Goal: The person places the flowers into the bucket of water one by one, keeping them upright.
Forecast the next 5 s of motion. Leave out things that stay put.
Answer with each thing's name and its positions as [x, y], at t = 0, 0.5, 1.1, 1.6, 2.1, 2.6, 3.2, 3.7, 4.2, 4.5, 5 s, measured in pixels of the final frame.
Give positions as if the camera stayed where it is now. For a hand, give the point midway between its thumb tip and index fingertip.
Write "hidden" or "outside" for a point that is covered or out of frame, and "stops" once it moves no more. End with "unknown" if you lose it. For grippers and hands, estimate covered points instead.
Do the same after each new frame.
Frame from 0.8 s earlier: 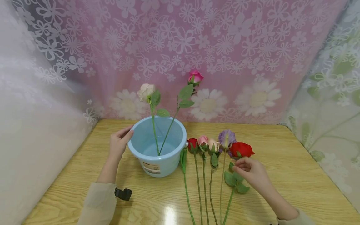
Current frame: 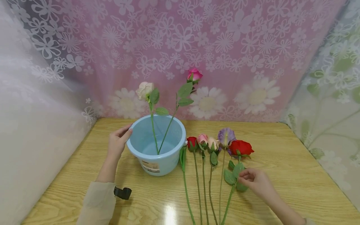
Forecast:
large open red rose with leafy stem: [237, 175] [237, 175] [237, 175] [236, 173] [236, 173] [239, 172] [242, 171] [244, 168] [247, 163] [246, 160] [242, 151]
right hand: [241, 178] [238, 190] [236, 191] [234, 189] [234, 190] [239, 190] [244, 187] [246, 185] [248, 180] [247, 178] [243, 168]

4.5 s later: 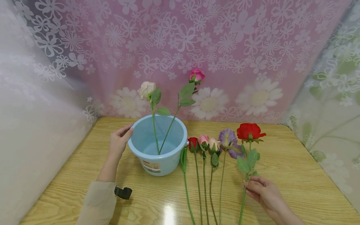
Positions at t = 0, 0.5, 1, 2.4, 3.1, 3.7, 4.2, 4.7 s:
large open red rose with leafy stem: [249, 162] [246, 153] [237, 142] [212, 99] [190, 98] [174, 104] [164, 109] [156, 115]
right hand: [248, 179] [245, 170] [237, 162] [209, 118] [188, 114] [174, 124] [169, 131] [166, 135]

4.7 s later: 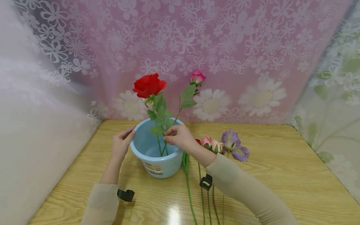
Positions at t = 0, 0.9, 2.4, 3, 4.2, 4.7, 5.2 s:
large open red rose with leafy stem: [158, 117] [149, 128] stops
purple iris: [228, 156] [228, 156] [228, 156] [228, 156] [228, 156] [228, 156] [226, 166]
right hand: [167, 137] [165, 142] [199, 147] [214, 154] [228, 166] [231, 168] [230, 170]

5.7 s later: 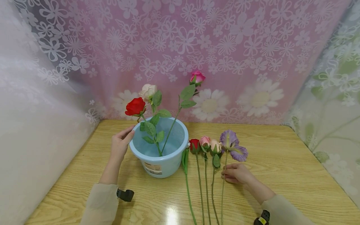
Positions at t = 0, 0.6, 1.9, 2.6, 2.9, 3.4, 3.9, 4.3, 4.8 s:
purple iris: [226, 166] [226, 165] [233, 152] [229, 132] [231, 116] [229, 93] [216, 89] [199, 100] [188, 109]
right hand: [227, 169] [227, 168] [231, 157] [226, 139] [227, 126] [219, 106] [206, 102] [192, 112] [184, 121]

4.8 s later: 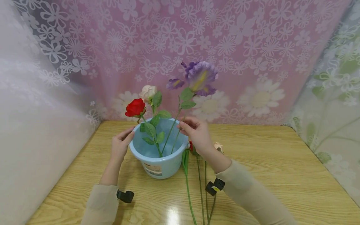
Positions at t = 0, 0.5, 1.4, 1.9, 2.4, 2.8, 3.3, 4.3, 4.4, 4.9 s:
purple iris: [187, 110] [179, 116] [176, 118] [173, 119] [172, 120] [167, 118] stops
right hand: [183, 122] [179, 128] [177, 132] [175, 133] [174, 134] [174, 134] [179, 133] [190, 138] [191, 139] [198, 142]

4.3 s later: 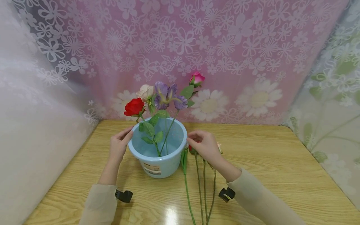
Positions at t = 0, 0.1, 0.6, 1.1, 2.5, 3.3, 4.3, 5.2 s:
right hand: [190, 138] [191, 138] [197, 142] [202, 146] [209, 160] [218, 165] [219, 169] [219, 168]

